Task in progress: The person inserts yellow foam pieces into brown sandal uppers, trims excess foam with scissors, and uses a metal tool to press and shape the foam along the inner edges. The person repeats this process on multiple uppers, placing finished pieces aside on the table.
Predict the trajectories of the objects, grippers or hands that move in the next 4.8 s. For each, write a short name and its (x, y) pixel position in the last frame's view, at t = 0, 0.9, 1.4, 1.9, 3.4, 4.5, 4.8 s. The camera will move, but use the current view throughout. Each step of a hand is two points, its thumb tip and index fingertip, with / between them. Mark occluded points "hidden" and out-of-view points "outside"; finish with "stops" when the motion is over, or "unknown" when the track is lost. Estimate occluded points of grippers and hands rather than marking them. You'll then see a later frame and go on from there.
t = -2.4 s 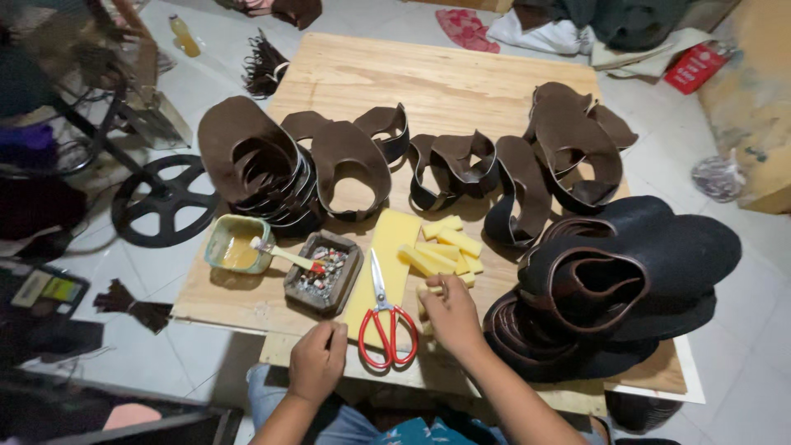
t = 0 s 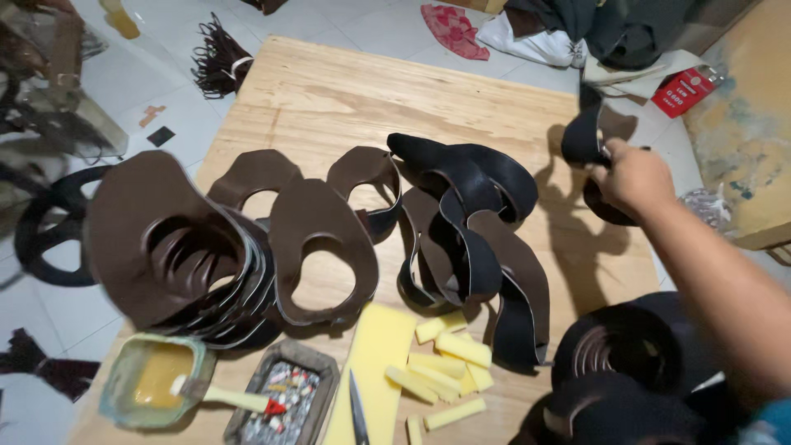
red-handled scissors: (358, 414) (358, 414) (358, 414) (363, 415) outside outside outside
brown and black sandal upper: (602, 148) outside outside outside outside outside outside
left hand: (330, 423)/(316, 434) outside outside outside outside outside outside
right hand: (584, 169)/(598, 154) outside outside outside/(387, 421) outside outside outside

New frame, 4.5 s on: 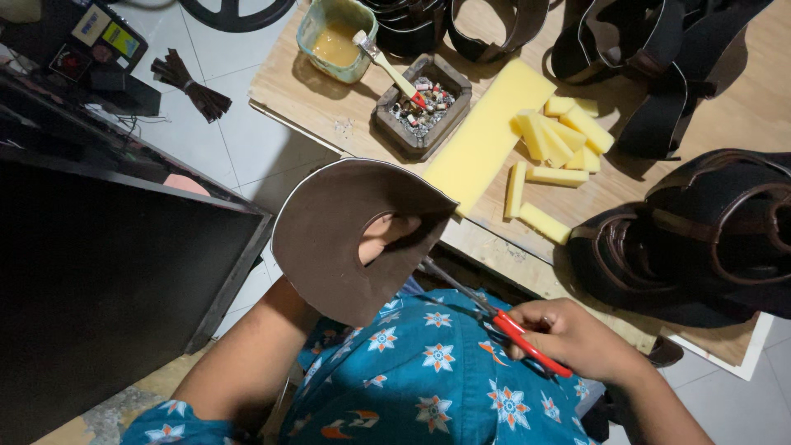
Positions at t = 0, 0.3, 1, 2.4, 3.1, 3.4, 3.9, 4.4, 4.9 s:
red-handled scissors: (492, 314) (508, 231) (470, 154) stops
yellow foam strip: (515, 189) (515, 189) (515, 189) (515, 189) (515, 189) (515, 189) (515, 189) (509, 185) (466, 221)
brown and black sandal upper: (355, 237) (334, 281) (340, 262) (371, 268) (366, 271) (364, 259) (366, 248) (367, 246) (373, 236)
left hand: (397, 213)/(400, 199) (409, 243)/(414, 225) (400, 208)/(401, 214) (430, 242)/(419, 219) (435, 233)/(421, 218) (435, 230)/(424, 201) (437, 218)/(426, 184) (437, 211)/(427, 180) (438, 206)/(433, 183)
right hand: (518, 341)/(507, 341) (508, 266)/(505, 263) (452, 221)/(449, 209) (476, 229)/(480, 220) (456, 245)/(475, 223) (482, 204)/(503, 192) (510, 186)/(516, 175) (492, 197)/(512, 174) (461, 235)/(463, 230)

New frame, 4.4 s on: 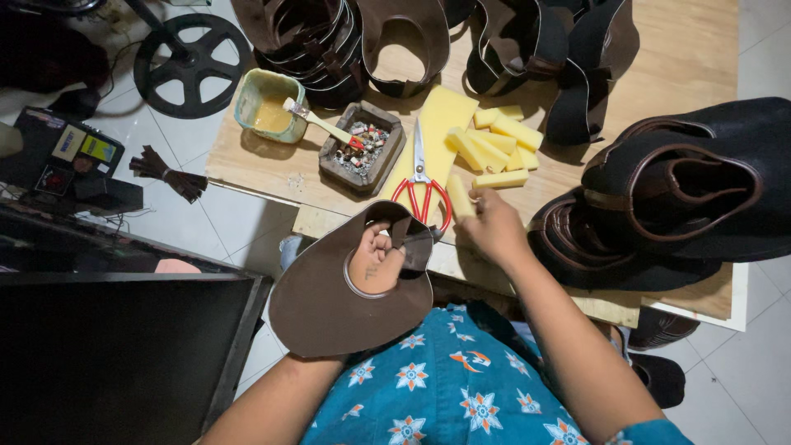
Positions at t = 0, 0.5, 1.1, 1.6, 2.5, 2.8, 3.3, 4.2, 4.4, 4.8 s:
yellow foam strip: (460, 199) (427, 242) (415, 245) (429, 266) (438, 292) (440, 294) (444, 288) (446, 272) (445, 282) (434, 261)
brown and black sandal upper: (351, 287) (352, 276) (363, 290) (370, 303) (374, 296) (375, 307) (379, 302) (379, 318) (380, 322) (375, 313)
left hand: (408, 238)/(394, 211) (407, 233)/(397, 213) (417, 279)/(410, 253) (425, 277)/(425, 247) (435, 275)/(431, 271) (427, 285)/(423, 284) (429, 287)/(430, 278) (439, 314)/(445, 278) (432, 318)/(441, 280) (432, 310)/(431, 275)
right hand: (457, 213)/(470, 187) (436, 255)/(437, 250) (425, 252)/(428, 252) (431, 261)/(440, 254) (436, 268)/(443, 255) (438, 268)/(429, 260) (445, 271)/(442, 261) (444, 278)/(442, 262) (443, 282)/(445, 263) (437, 283)/(432, 265)

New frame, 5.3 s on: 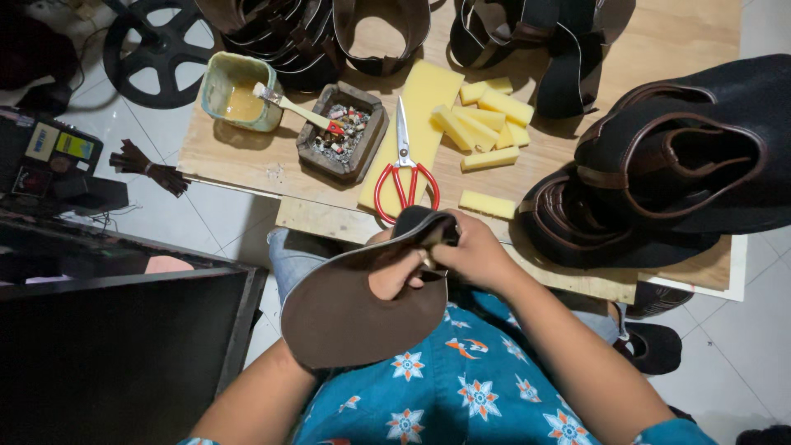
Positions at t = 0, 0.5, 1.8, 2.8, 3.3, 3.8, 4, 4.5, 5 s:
yellow foam strip: (428, 258) (436, 251) hidden hidden hidden hidden (397, 235) (399, 241) (398, 241)
brown and black sandal upper: (366, 294) (356, 250) (396, 228) (471, 288) (436, 291) (323, 261) (312, 258) (308, 263) (312, 270)
thin metal tool: hidden hidden hidden hidden hidden hidden (516, 257) (446, 290) (440, 295)
left hand: (424, 291)/(432, 251) (418, 233)/(413, 250) (417, 240)/(418, 216) (417, 240)/(423, 216) (423, 239)/(436, 222) (409, 235)/(420, 223) (392, 241)/(403, 225) stops
right hand: (429, 252)/(425, 232) (433, 233)/(429, 224) (448, 226)/(444, 222) (443, 256)/(439, 240) (439, 259)/(433, 254) (467, 239)/(448, 235) (537, 241)/(507, 235) (444, 302)/(451, 293) (430, 310)/(437, 297)

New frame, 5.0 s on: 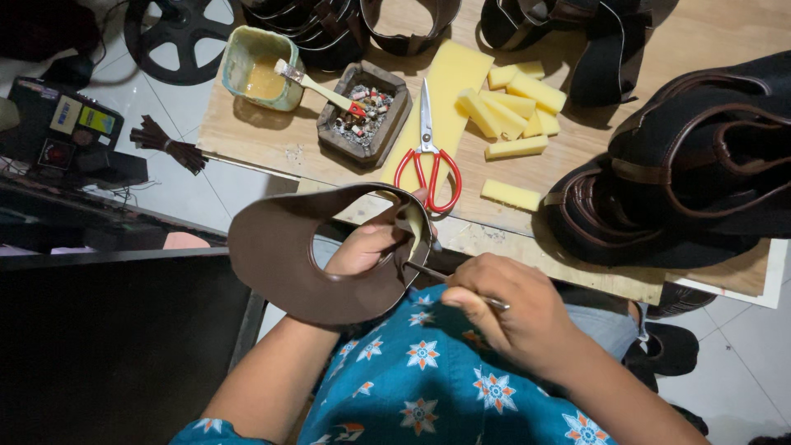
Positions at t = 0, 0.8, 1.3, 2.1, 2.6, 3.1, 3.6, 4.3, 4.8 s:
brown and black sandal upper: (328, 253) (330, 261) (338, 262) (343, 272) (348, 282) (406, 273) (397, 253) (387, 231) (386, 228)
thin metal tool: (457, 286) (476, 261) (483, 253) (480, 259) (464, 246) hidden hidden hidden hidden
left hand: (407, 223)/(424, 214) (406, 219)/(424, 224) (417, 232)/(428, 225) (423, 245)/(435, 248) (434, 245)/(443, 236) (426, 245)/(439, 239) (437, 256)/(449, 239) (443, 270)/(458, 246) (450, 263)/(461, 245)
right hand: (446, 301)/(455, 288) (469, 269)/(476, 264) (478, 261)/(483, 254) (467, 261)/(473, 258) (455, 261)/(460, 239) (453, 259)/(467, 249) (449, 264)/(467, 263) (446, 255)/(440, 243) (452, 239)/(452, 239)

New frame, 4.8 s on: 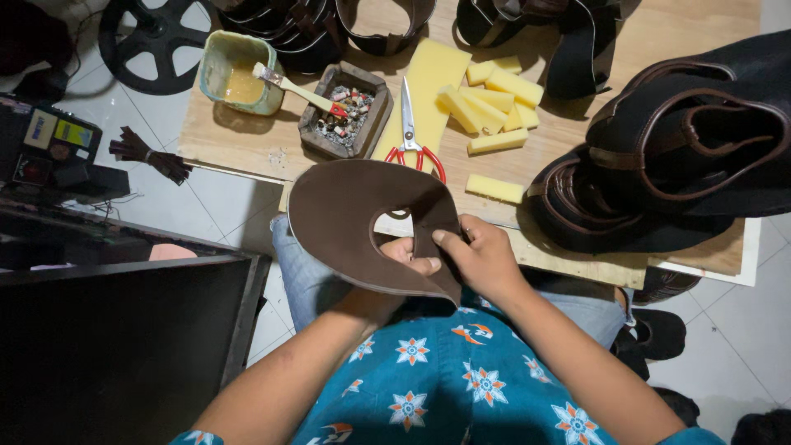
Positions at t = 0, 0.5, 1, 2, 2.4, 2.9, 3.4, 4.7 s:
brown and black sandal upper: (374, 229) (381, 307) (383, 312) (305, 272) (308, 274) (310, 269) (307, 271) (307, 275)
thin metal tool: hidden hidden hidden (553, 294) (448, 300) (442, 296) (447, 299) (453, 295)
left hand: (439, 259)/(449, 241) (405, 221)/(412, 218) (405, 228)/(403, 227) (384, 232)/(395, 223) (389, 239)/(402, 231) (389, 245)/(404, 231) stops
right hand: (440, 236)/(441, 236) (429, 256)/(448, 238) (426, 259)/(447, 246) (533, 285)/(510, 280) (446, 316)/(453, 303) (431, 314)/(443, 297) (435, 319)/(449, 300) (444, 303)/(452, 294)

